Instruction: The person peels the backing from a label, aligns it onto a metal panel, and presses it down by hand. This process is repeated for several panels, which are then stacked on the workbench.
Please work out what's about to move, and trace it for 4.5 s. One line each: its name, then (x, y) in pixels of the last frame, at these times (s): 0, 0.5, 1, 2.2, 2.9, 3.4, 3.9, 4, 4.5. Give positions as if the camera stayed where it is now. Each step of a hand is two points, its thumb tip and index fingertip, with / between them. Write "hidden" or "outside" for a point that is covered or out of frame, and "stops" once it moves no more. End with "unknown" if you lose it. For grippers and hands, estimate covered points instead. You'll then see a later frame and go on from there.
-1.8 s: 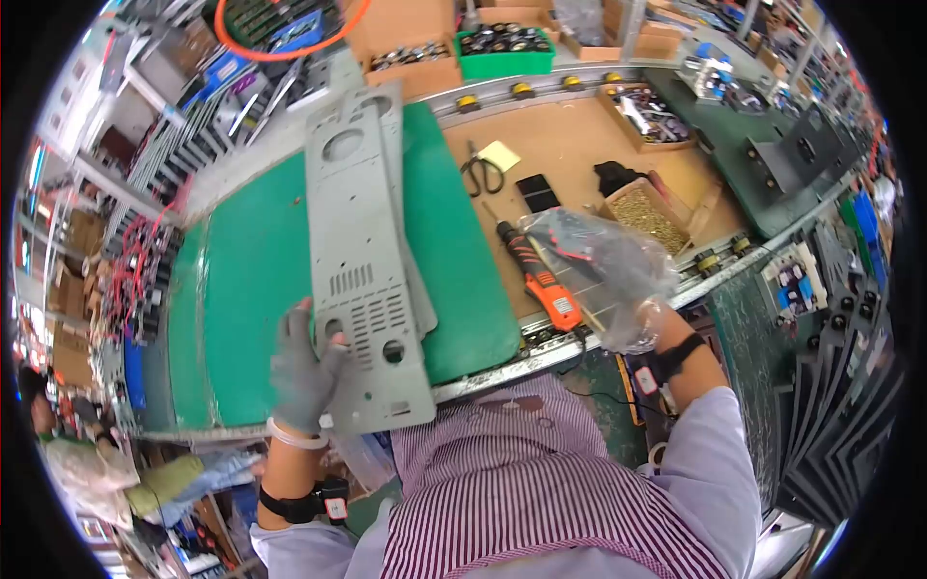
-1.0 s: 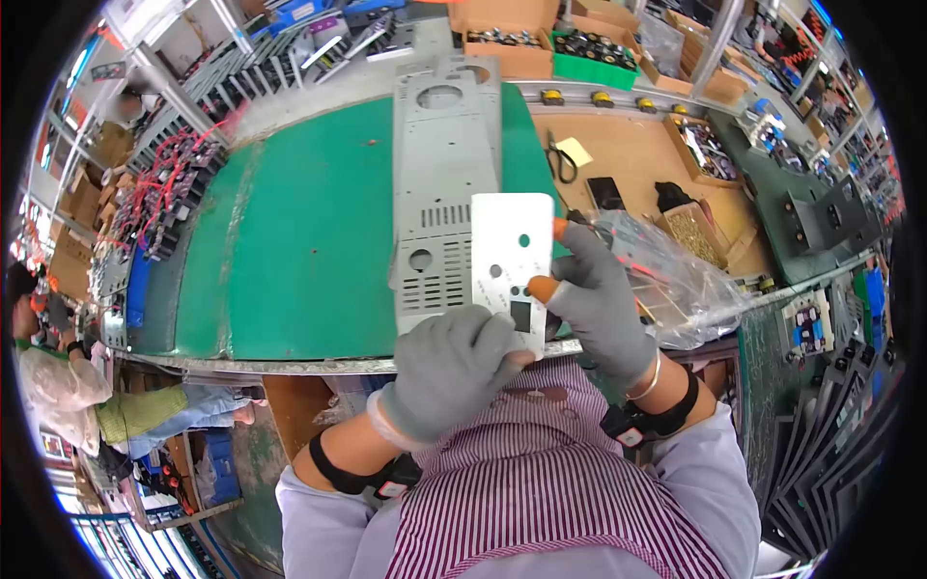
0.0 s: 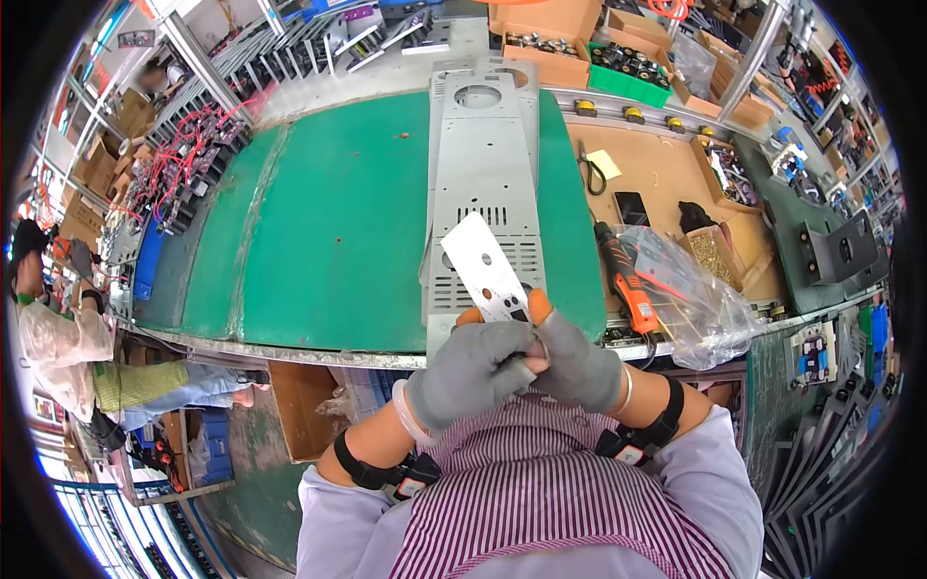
gray and orange control label: (488, 272) (488, 294) (493, 301) (498, 395) (483, 380) (488, 347) stops
white label backing paper: hidden (476, 327) (280, 373) hidden hidden hidden hidden hidden hidden
left hand: (543, 376)/(528, 361) (458, 323)/(448, 320) (257, 395)/(256, 399) (437, 404)/(438, 407) (421, 387)/(421, 392) (425, 348)/(419, 357) stops
right hand: (535, 292)/(471, 312) (491, 352)/(475, 292) (537, 351)/(533, 286) (544, 431)/(516, 375) (527, 422)/(511, 350) (550, 351)/(558, 352) (543, 342)/(556, 349) stops

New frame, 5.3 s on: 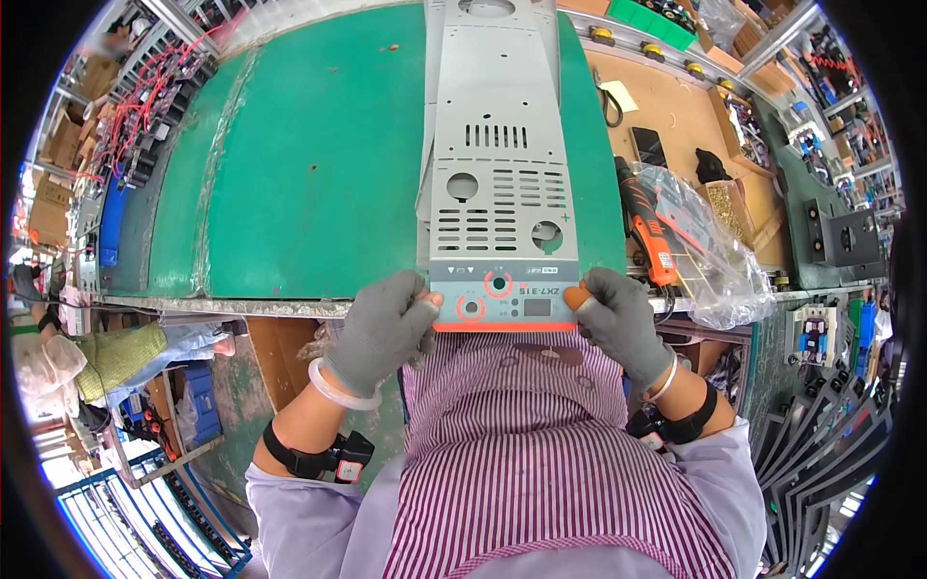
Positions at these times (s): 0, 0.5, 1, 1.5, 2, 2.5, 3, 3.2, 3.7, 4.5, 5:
gray vented metal panel: (497, 119) (497, 119) (497, 119) (497, 119) (501, 120) (351, 114) (295, 149) (313, 155) stops
gray vented metal panel: hidden hidden hidden hidden hidden (503, 100) (503, 100) (503, 100) (482, 120) (500, 85) (459, 115)
left hand: (438, 299)/(424, 313) (437, 299)/(427, 310) (436, 297)/(426, 310) (440, 296)/(429, 311) (441, 309)/(418, 287) (303, 252)/(295, 226) (268, 286)/(275, 270) (304, 299)/(324, 291) (426, 274)/(433, 238) (451, 315)/(443, 254) (426, 279)/(427, 240)
right hand: (572, 297)/(580, 301) (569, 299)/(581, 301) (573, 302)/(582, 299) (569, 304)/(582, 299) (571, 298)/(586, 304) (570, 232)/(588, 170) (530, 239)/(523, 211) (535, 241)/(525, 221) (522, 308)/(512, 263) (572, 164)/(542, 132) (718, 283)/(698, 276)

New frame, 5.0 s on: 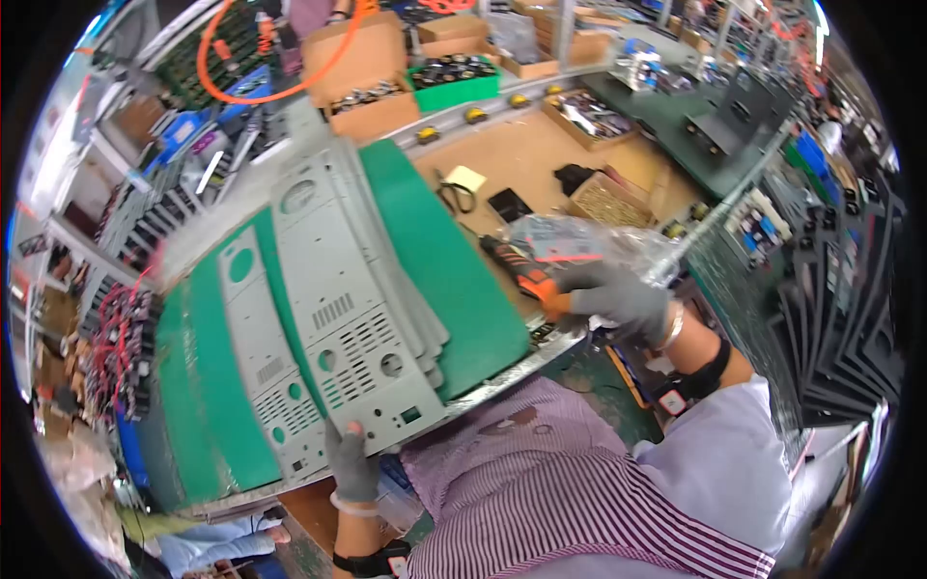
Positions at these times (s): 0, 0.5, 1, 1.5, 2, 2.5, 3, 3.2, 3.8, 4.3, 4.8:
gray vented metal panel: (330, 297) (340, 293) (340, 294) (350, 287) (356, 291) (340, 295) (338, 295) (338, 296) (344, 283) stops
clear plastic bag with sticker sheets: (587, 246) (585, 259) (572, 241) (580, 231) (585, 231) (581, 244) (577, 238) (584, 233) (604, 228) (582, 256) (566, 257)
stack of gray and orange labels: (562, 243) (562, 243) (562, 243) (562, 243) (562, 243) (543, 235) (543, 226) (567, 227) hidden hidden hidden
left hand: (353, 424)/(348, 396) (361, 419)/(360, 399) (359, 432)/(361, 423) (365, 429)/(360, 420) (369, 432)/(368, 422) (362, 428)/(367, 413) (362, 427)/(366, 415) (364, 428)/(366, 416) (389, 371)/(364, 341) (576, 219)/(545, 222) (547, 192)/(544, 193)
right hand: (561, 305)/(552, 307) (595, 265)/(595, 256) (577, 235)/(568, 213) (570, 224)/(572, 222) (577, 233)/(585, 224) (560, 228)/(562, 227) (552, 241)/(558, 226) (554, 221)/(557, 210) (599, 206)/(600, 196) (592, 223)/(573, 210) (589, 212)/(575, 196)

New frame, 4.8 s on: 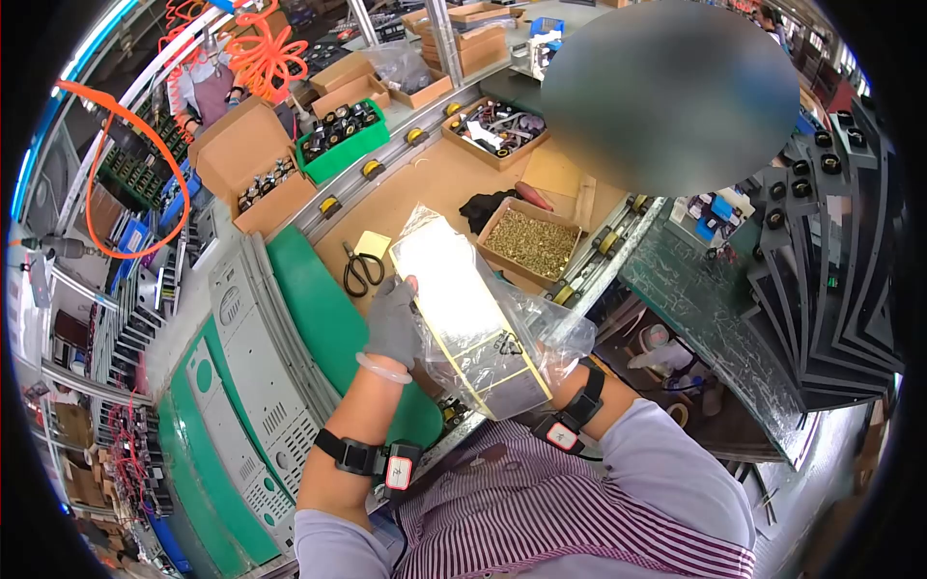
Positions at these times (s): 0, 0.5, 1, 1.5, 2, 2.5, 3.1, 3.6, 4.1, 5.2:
clear plastic bag with sticker sheets: (475, 316) (404, 284) (435, 272) (433, 280) stops
stack of gray and orange labels: hidden (546, 292) (530, 284) (347, 295) (342, 346) (343, 336) stops
gray and orange control label: hidden hidden hidden hidden hidden (288, 411) (306, 540) (311, 532) (273, 487) (297, 495)
white label backing paper: hidden hidden hidden hidden hidden hidden hidden hidden (288, 510) outside
left hand: (409, 277)/(415, 271) (322, 274)/(326, 271) (380, 271)/(373, 269) (278, 470)/(255, 457) (295, 482)/(278, 470) (274, 507)/(281, 497) (285, 545)/(301, 538) (289, 534)/(303, 529) (299, 546)/(309, 547) outside
right hand: (444, 301)/(434, 278) (554, 304)/(534, 295) (535, 300)/(516, 287) (366, 317)/(356, 296) (359, 350)/(332, 337) (319, 424)/(295, 413) (323, 561)/(300, 527) (321, 551)/(298, 514) (264, 506)/(259, 459) (286, 520)/(275, 439)

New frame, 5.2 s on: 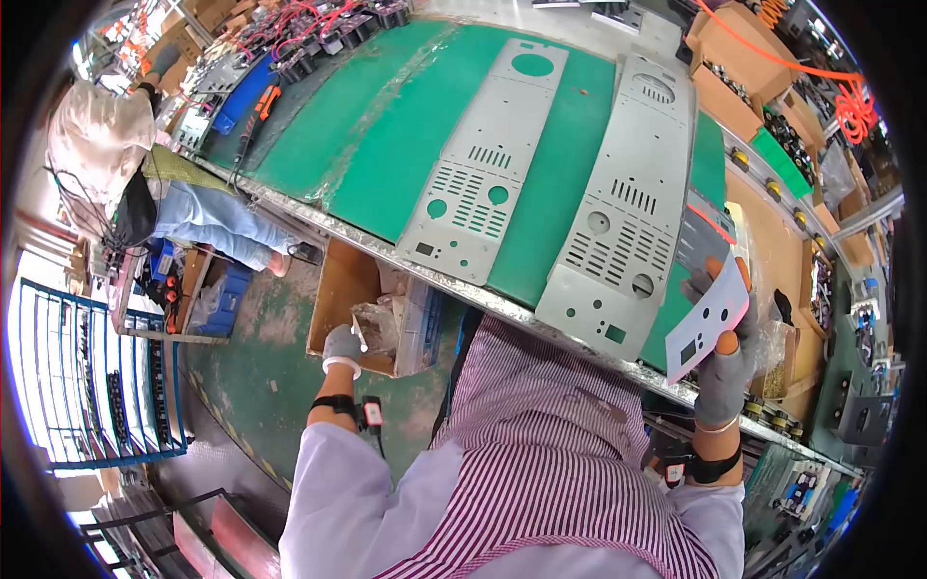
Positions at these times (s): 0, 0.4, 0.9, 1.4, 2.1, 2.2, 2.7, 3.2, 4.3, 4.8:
gray and orange control label: (707, 318) (624, 345) (613, 320) (597, 317) stops
left hand: (356, 335)/(348, 335) (509, 334)/(509, 339) (551, 300)/(552, 311) (547, 287)/(534, 289) stops
right hand: (723, 340)/(730, 261) (613, 389)/(629, 324) (664, 342)/(672, 320) (647, 337)/(648, 338) (647, 336)/(647, 341) (647, 336)/(646, 342) (646, 336)/(645, 338) stops

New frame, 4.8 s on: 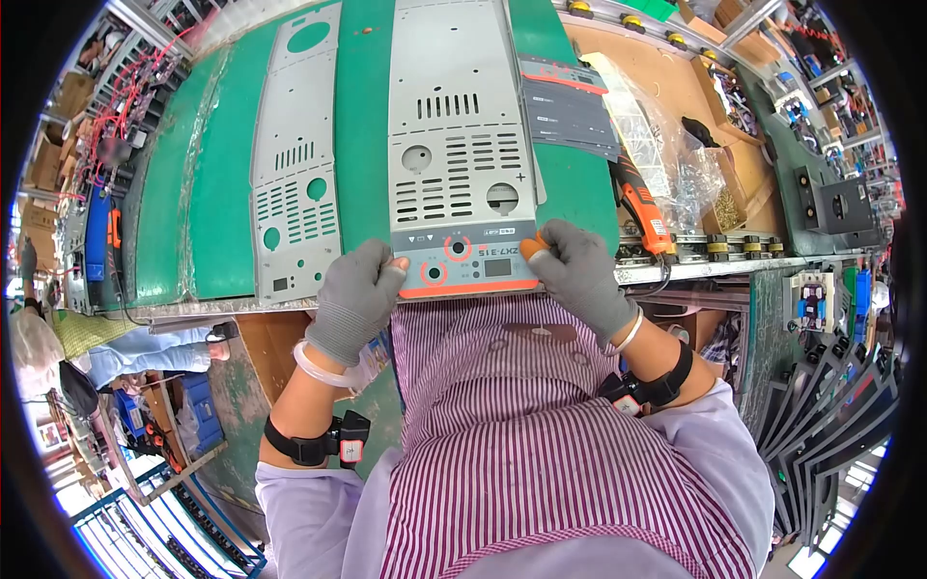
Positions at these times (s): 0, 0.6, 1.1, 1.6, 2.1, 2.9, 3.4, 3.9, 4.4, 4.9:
gray vented metal panel: (449, 94) (443, 85) (257, 128) (291, 139) stops
gray vented metal panel: hidden hidden (442, 69) (442, 69) (442, 69) (474, 61) (542, 26) (628, 175) (557, 96) (467, 77)
left hand: (397, 258)/(384, 272) (447, 263)/(427, 202) (230, 261)/(233, 244) (277, 270)/(290, 249) (301, 288)/(322, 302) (407, 196)/(388, 194) (462, 85)/(461, 52) (404, 507)/(400, 443) (383, 308)/(380, 253) (423, 270)/(398, 235)
right hand: (530, 252)/(541, 246) (534, 241)/(533, 246) (498, 191)/(489, 146) (498, 192)/(491, 149) (489, 233)/(488, 156) (495, 234)/(468, 166) (568, 249)/(532, 130) (744, 195)/(723, 108) (681, 119)/(653, 102) (518, 86)/(520, 73)

